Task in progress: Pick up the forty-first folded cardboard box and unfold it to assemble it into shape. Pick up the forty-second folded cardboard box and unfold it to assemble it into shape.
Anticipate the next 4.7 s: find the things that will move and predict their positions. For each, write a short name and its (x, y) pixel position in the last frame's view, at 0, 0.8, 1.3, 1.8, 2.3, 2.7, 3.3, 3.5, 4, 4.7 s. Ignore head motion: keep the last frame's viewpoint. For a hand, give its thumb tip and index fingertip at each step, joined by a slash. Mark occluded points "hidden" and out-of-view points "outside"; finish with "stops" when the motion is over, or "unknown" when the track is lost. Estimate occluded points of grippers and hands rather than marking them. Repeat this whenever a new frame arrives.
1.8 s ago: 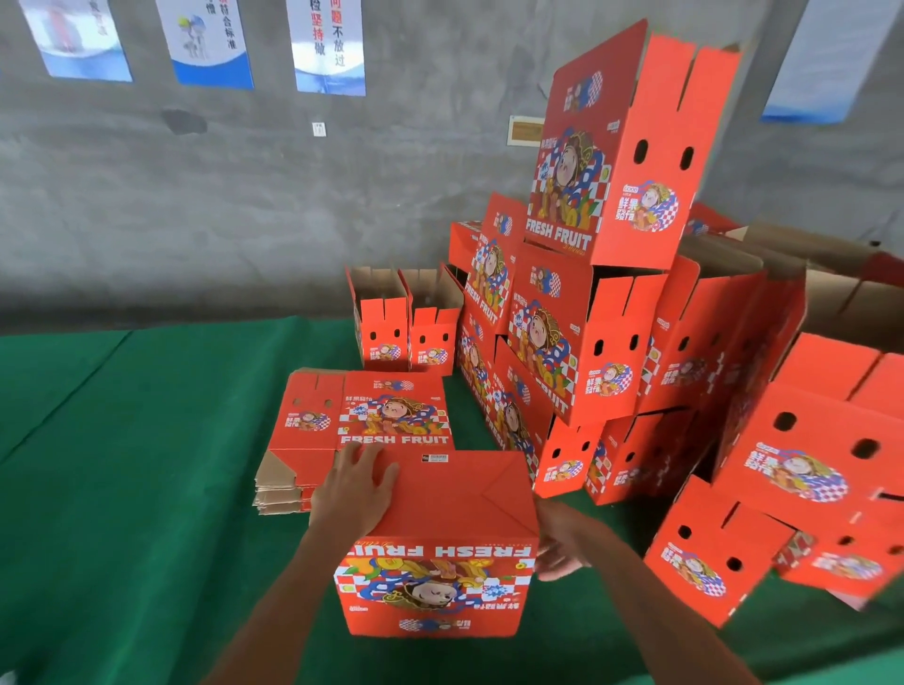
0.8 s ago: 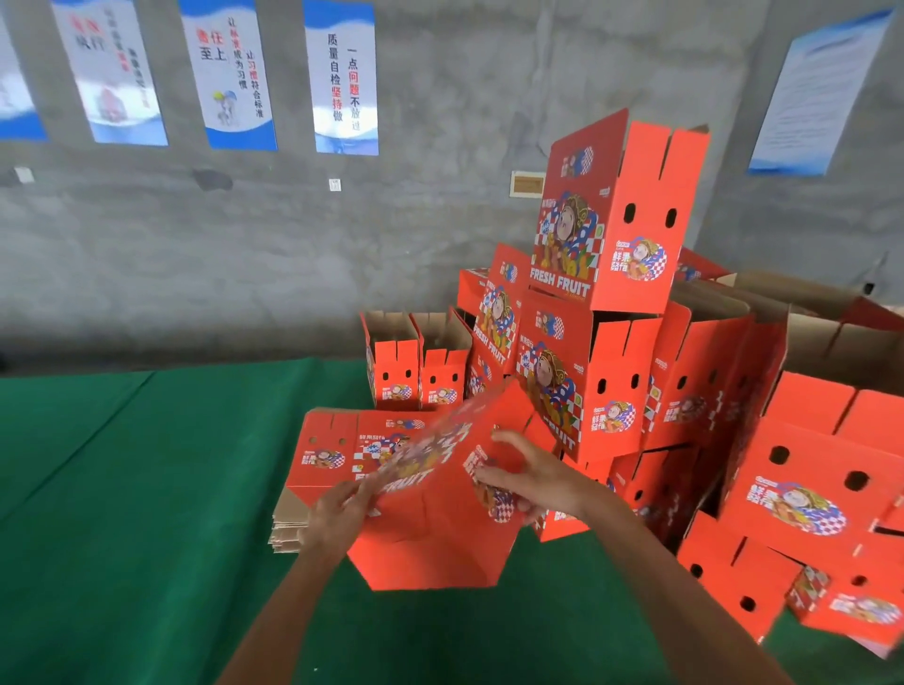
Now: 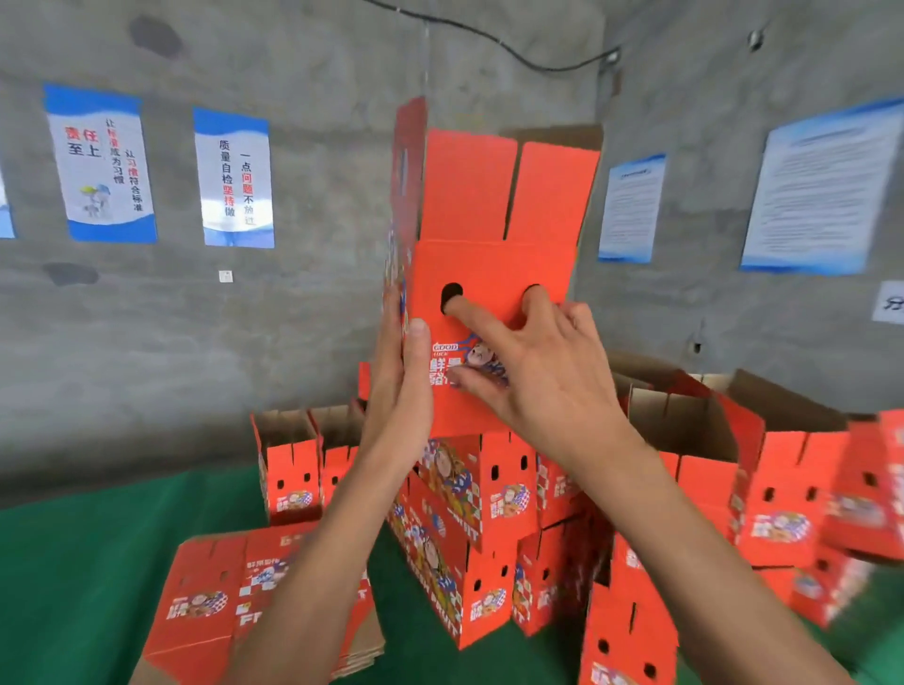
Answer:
red fruit cardboard box: (487, 282) (625, 258) (560, 301) (557, 318) (598, 314) stops
red fruit cardboard box: (233, 593) (233, 593) (233, 593) (233, 593) (233, 593) (233, 593) (280, 564) (278, 576) (295, 535) (347, 574)
left hand: (412, 318)/(399, 281) (649, 274)/(612, 253) (602, 321)/(578, 284) (599, 342)/(578, 299) (559, 328)/(560, 323) (320, 469)/(309, 461) (266, 614)/(204, 613) (256, 621)/(197, 633) (231, 598)/(234, 608) (206, 530)/(183, 573)
right hand: (456, 360)/(458, 291) (662, 310)/(665, 266) (608, 333)/(601, 303) (624, 333)/(608, 302) (590, 325)/(586, 290) (402, 463)/(400, 445) (372, 616)/(386, 620) (367, 623)/(386, 630) (369, 587)/(375, 571) (450, 480)/(450, 468)

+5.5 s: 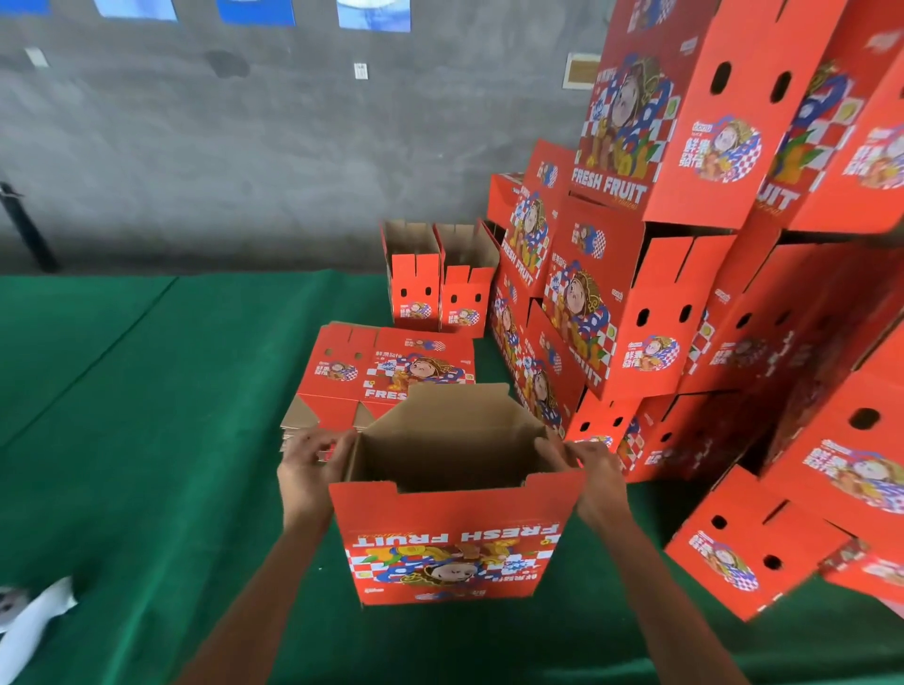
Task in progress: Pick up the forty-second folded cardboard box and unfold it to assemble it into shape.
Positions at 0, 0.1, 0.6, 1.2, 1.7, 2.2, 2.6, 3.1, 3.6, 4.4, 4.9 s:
red fruit cardboard box: (452, 501) (455, 507) (456, 516) (482, 519) (485, 517) (484, 514) (485, 515) (482, 534) (481, 534) (444, 504) (485, 417)
left hand: (347, 437)/(349, 441) (342, 432)/(357, 446) (332, 486)/(388, 464) (398, 464)/(357, 415) (371, 456)/(388, 387) (420, 477)/(443, 446) (421, 462)/(422, 400) (455, 472)/(440, 428) (446, 448)/(425, 425) (363, 438)/(369, 448) (416, 426)/(425, 393)
right hand: (540, 446)/(557, 462) (540, 446)/(549, 459) (558, 439)/(564, 446) (598, 453)/(620, 436) (546, 435)/(539, 418) (522, 401)/(500, 392) (519, 432)/(523, 384) (508, 475)/(511, 432) (556, 415)/(552, 453) (521, 427)/(525, 468) (457, 514)/(456, 458)

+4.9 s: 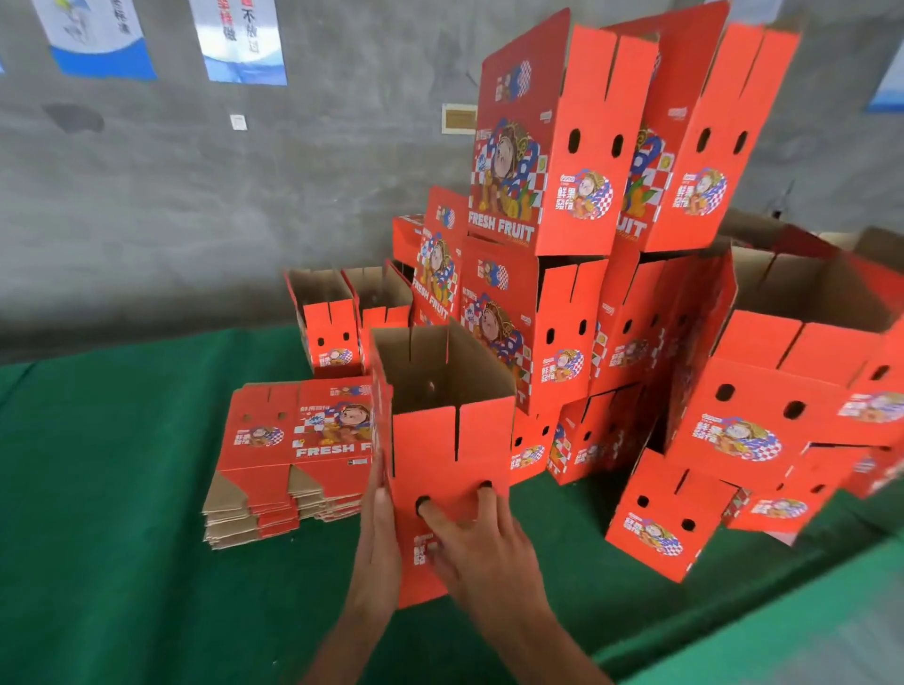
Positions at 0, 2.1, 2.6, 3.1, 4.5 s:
red fruit cardboard box: (444, 459) outside (881, 92) (746, 147) (739, 178)
left hand: (380, 483)/(381, 447) outside unknown
right hand: (430, 562)/(421, 506) outside outside (782, 180)/(780, 136) outside

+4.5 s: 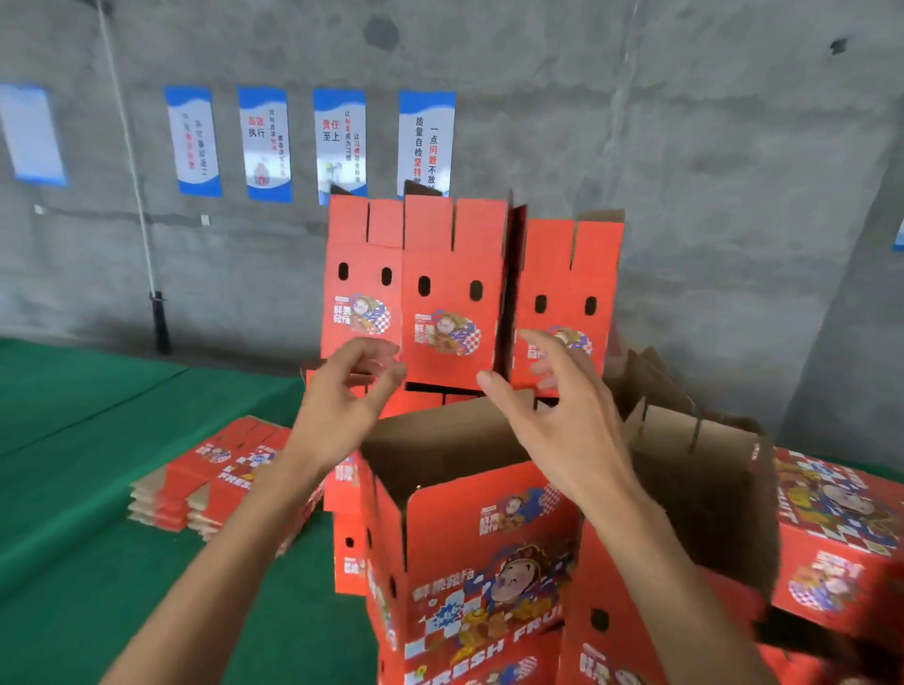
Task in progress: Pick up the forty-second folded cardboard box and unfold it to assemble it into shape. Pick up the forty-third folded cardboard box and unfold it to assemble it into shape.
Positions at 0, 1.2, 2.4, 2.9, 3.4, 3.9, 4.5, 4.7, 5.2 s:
red fruit cardboard box: (226, 466) (226, 466) (232, 468) (183, 474) (140, 583) (139, 577) (125, 581) (132, 578) (137, 577)
left hand: (403, 364)/(401, 356) (138, 484)/(136, 476) (149, 459)/(147, 464) (83, 415)/(88, 429) (57, 488)/(70, 480) (16, 474)/(75, 494) (98, 504)/(133, 481) (103, 503)/(139, 478) (77, 502)/(87, 440)
right hand: (491, 375)/(525, 324) (206, 490)/(239, 477) (241, 500)/(265, 479) (242, 452)/(239, 459) (224, 515)/(255, 498) (252, 516)/(281, 502) (164, 493)/(198, 483) (168, 510)/(180, 489) (166, 536)/(188, 495)

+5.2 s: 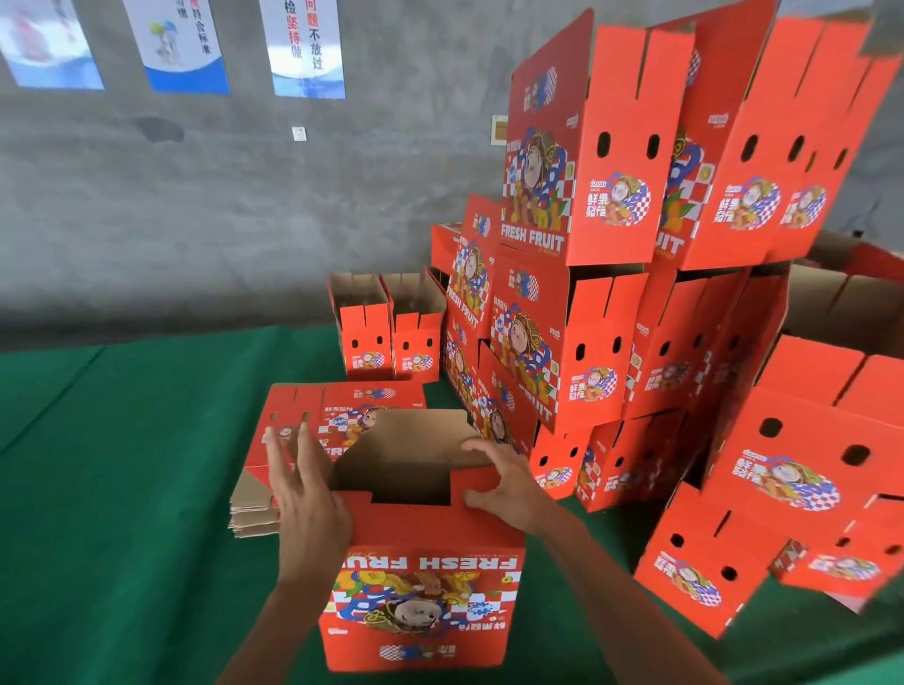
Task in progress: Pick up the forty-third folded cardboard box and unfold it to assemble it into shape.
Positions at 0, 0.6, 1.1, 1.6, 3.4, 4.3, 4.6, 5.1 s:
red fruit cardboard box: (420, 551) (418, 555) (420, 564) (418, 560) (850, 34) outside outside outside
left hand: (321, 502)/(308, 425) (365, 493)/(367, 457) (391, 478)/(382, 457) (382, 474)/(357, 453) (643, 72)/(662, 43) (830, 157)/(823, 159) (850, 156)/(848, 163) (881, 145)/(867, 128)
right hand: (463, 495)/(459, 447) (469, 485)/(470, 421) (452, 492)/(456, 463) (442, 497)/(458, 457) (740, 185)/(836, 6) outside outside outside

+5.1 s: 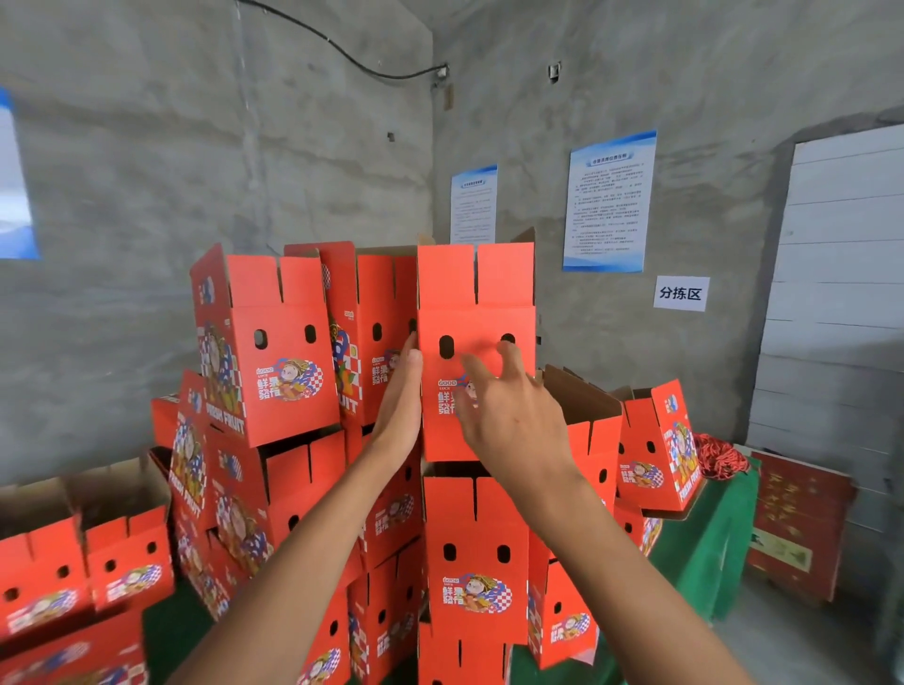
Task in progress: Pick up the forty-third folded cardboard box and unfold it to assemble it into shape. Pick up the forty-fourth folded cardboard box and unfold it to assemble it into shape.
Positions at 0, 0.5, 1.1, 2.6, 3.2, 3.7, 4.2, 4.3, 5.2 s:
red fruit cardboard box: (78, 655) (78, 655) outside outside outside outside outside outside outside
left hand: (413, 346)/(417, 328) (200, 599)/(212, 589) outside outside outside outside outside outside outside
right hand: (465, 384)/(466, 357) (238, 570)/(236, 566) outside outside outside outside outside/(185, 624) outside/(157, 648) outside

